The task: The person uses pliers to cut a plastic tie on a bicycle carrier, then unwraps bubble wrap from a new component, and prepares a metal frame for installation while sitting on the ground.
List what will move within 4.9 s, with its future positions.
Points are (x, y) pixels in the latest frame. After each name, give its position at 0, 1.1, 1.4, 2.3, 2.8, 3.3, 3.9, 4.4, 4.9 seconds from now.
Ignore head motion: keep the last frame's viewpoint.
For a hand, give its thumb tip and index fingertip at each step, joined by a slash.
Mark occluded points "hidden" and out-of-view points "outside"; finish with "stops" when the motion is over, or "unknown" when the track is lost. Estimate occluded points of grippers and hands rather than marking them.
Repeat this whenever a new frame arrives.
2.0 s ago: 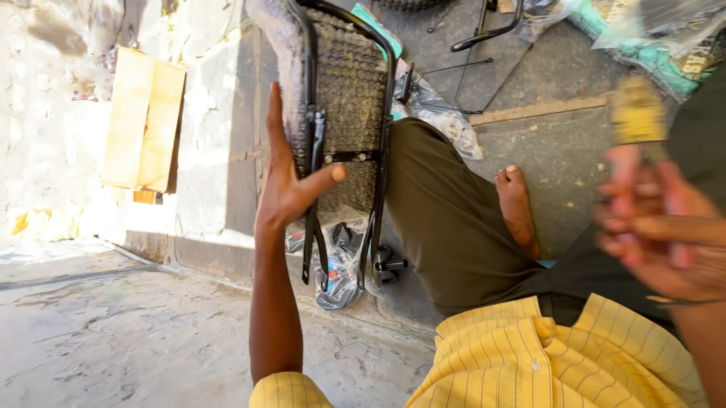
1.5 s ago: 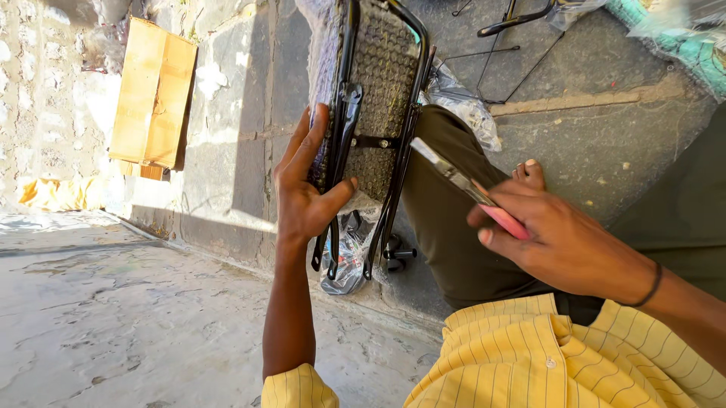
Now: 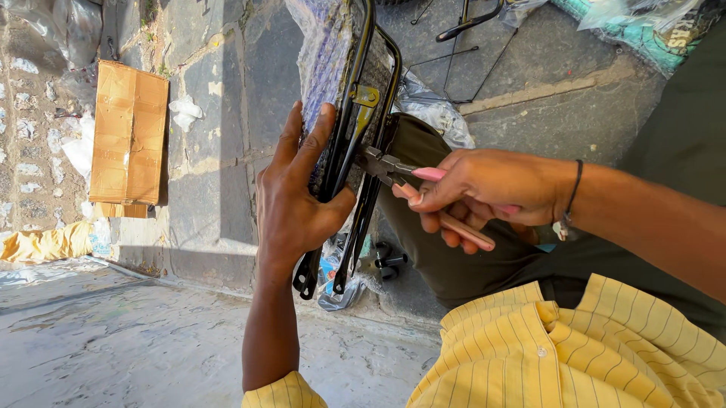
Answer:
pink-handled pliers: (417, 188) (414, 206) (421, 130) (402, 119) (404, 121) (429, 213) (403, 120) (403, 126) (412, 137)
black bicycle carrier with bubble-wrapped seat and backrest: (346, 119) (355, 118) (342, 121) (342, 124) (343, 124) (372, 126) (338, 124) (340, 125) (345, 126)
left hand: (338, 192)/(323, 108) (339, 198)/(331, 118) (321, 171)/(303, 88) (333, 165)/(315, 85) (334, 164)/(316, 85) (348, 201)/(344, 117) (325, 168)/(303, 91) (330, 173)/(307, 91) (335, 178)/(314, 92)
right hand: (442, 200)/(433, 183) (418, 244)/(416, 235) (454, 156)/(439, 114) (444, 98)/(395, 84) (441, 109)/(396, 89) (435, 241)/(441, 236) (428, 133)/(437, 78) (446, 126)/(452, 90) (459, 147)/(482, 130)

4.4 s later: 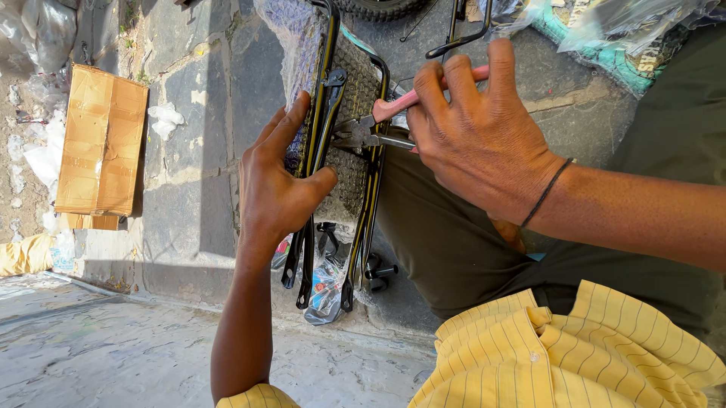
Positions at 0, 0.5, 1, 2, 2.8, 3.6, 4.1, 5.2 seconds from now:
pink-handled pliers: (392, 125) (401, 137) (405, 207) (389, 126) (449, 151) (450, 160) (441, 195) (443, 194)
black bicycle carrier with bubble-wrapped seat and backrest: (331, 125) (336, 125) (354, 118) (336, 125) (343, 124) (349, 123) (354, 132) (356, 133)
left hand: (321, 171)/(299, 90) (326, 176)/(306, 91) (324, 193)/(327, 113) (323, 168)/(301, 89) (325, 171)/(304, 90) (336, 171)/(320, 83) (349, 189)/(334, 99) (337, 188)/(328, 98)
right hand: (434, 125)/(440, 91) (446, 146)/(468, 130) (418, 248)/(430, 239) (433, 111)/(453, 98) (473, 177)/(457, 140) (459, 203)/(448, 166) (456, 220)/(439, 194) (446, 235)/(433, 210)

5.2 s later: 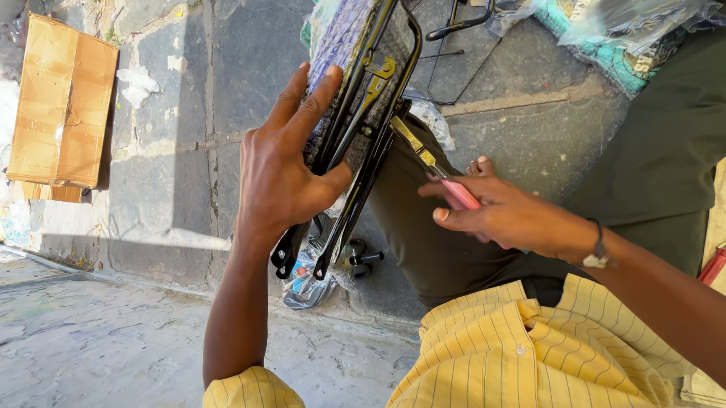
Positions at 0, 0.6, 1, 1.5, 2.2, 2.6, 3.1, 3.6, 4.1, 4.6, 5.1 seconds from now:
pink-handled pliers: (440, 176) (433, 140) (433, 201) (439, 127) (433, 178) (434, 115) (423, 106) (422, 116) (427, 185) (436, 101) (434, 109)
black bicycle carrier with bubble-wrapped seat and backrest: (357, 104) (356, 95) (385, 97) (348, 102) (362, 98) (335, 99) (336, 95) (335, 102) (361, 92) (343, 83) (343, 84)
left hand: (334, 163)/(329, 64) (335, 157)/(332, 56) (351, 186)/(368, 93) (336, 164)/(321, 63) (344, 169)/(330, 68) (314, 143)/(284, 55) (321, 140)/(288, 51) (326, 144)/(291, 57) (346, 178)/(334, 90) (328, 126)/(302, 38) (330, 131)/(301, 42)
right hand: (442, 217)/(428, 192) (463, 161)/(433, 124) (422, 230)/(414, 217) (462, 162)/(452, 109) (438, 211)/(431, 195) (464, 129)/(448, 92) (457, 101)/(445, 73) (463, 117)/(448, 86) (441, 200)/(443, 176) (474, 105)/(483, 64) (479, 134)/(487, 97)

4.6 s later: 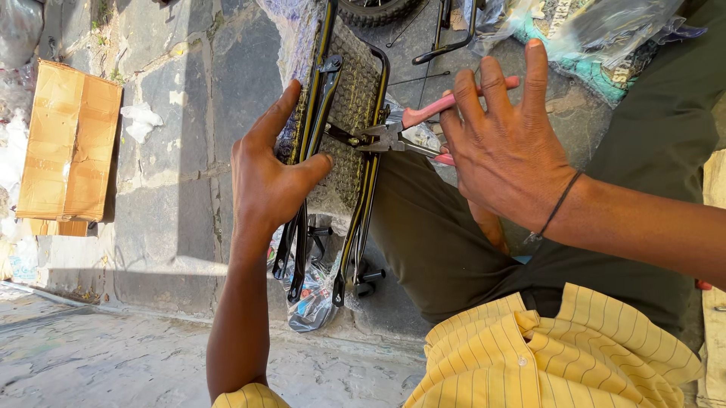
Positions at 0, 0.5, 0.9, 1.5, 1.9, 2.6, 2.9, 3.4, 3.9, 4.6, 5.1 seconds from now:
pink-handled pliers: (420, 131) (420, 137) (425, 204) (425, 133) (419, 138) (422, 222) (444, 174) (429, 141) (427, 143) (426, 189) (403, 123)
black bicycle carrier with bubble-wrapped seat and backrest: (331, 119) (331, 121) (357, 121) (329, 122) (331, 126) (366, 136) (346, 121) (340, 121) (339, 125) (354, 124) (336, 128)
left hand: (318, 160)/(291, 81) (321, 164)/(289, 85) (347, 197)/(329, 117) (320, 165)/(286, 87) (320, 172)/(284, 92) (334, 213)/(330, 138) (329, 189)/(306, 108) (329, 170)/(298, 87) (331, 172)/(300, 93) (339, 189)/(315, 111) (325, 174)/(293, 94)
right hand: (456, 133)/(461, 96) (464, 159)/(469, 125) (455, 217)/(469, 190) (460, 155)/(471, 109) (460, 147)/(466, 111) (434, 281)/(435, 279) (462, 207)/(474, 177) (467, 164)/(464, 123) (460, 171)/(459, 132) (438, 239)/(456, 240) (445, 127)/(440, 85)

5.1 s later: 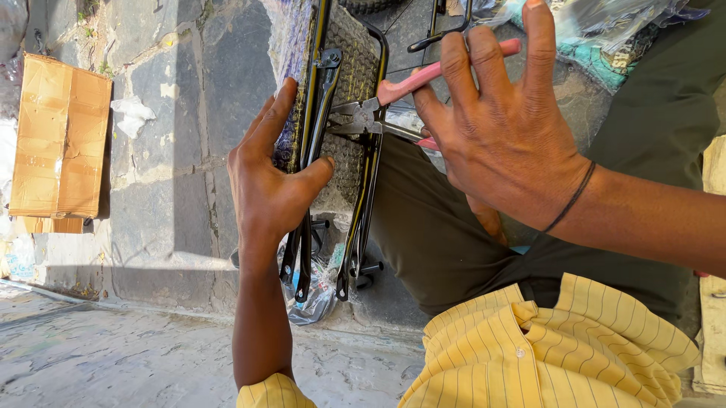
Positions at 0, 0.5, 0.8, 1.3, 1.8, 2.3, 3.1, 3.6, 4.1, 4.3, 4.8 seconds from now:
pink-handled pliers: (399, 110) (381, 107) (398, 115) (399, 157) outside (600, 87) (579, 92) (560, 162) (565, 163) (547, 210) (554, 190)
black bicycle carrier with bubble-wrapped seat and backrest: (329, 116) (328, 115) (330, 118) (276, 121) outside (495, 89) (480, 91) (459, 84) (488, 106) (480, 124) (476, 127)
left hand: (318, 164)/(284, 79) (314, 158)/(280, 78) (319, 165)/(285, 82) (263, 189)/(206, 113) (392, 114)/(327, 49) (488, 133)/(460, 96) (468, 116)/(448, 91) (483, 113)/(432, 94) (503, 145)/(456, 118) (501, 164)/(456, 138) (502, 164)/(457, 141)
right hand: (442, 114)/(438, 70) (419, 87)/(419, 60) (468, 110)/(489, 106) (421, 209)/(401, 165) outside (544, 118)/(570, 74) (528, 130)/(547, 102) (539, 209)/(537, 179) (588, 203)/(583, 170) (543, 243)/(540, 222) (567, 223)/(569, 191)

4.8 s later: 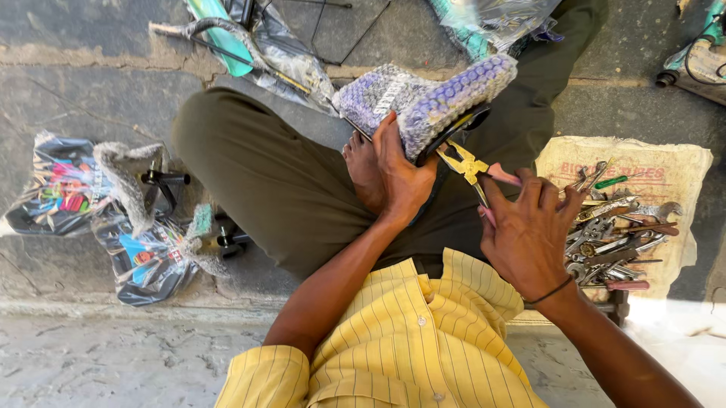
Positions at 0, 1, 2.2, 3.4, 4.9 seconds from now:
pink-handled pliers: (488, 181) (480, 196) (489, 182) (482, 190) (463, 193)
right hand: (493, 212)/(500, 184) (474, 223)/(469, 198) (480, 212)/(493, 174) (486, 219)/(486, 189) (454, 225)/(457, 222)

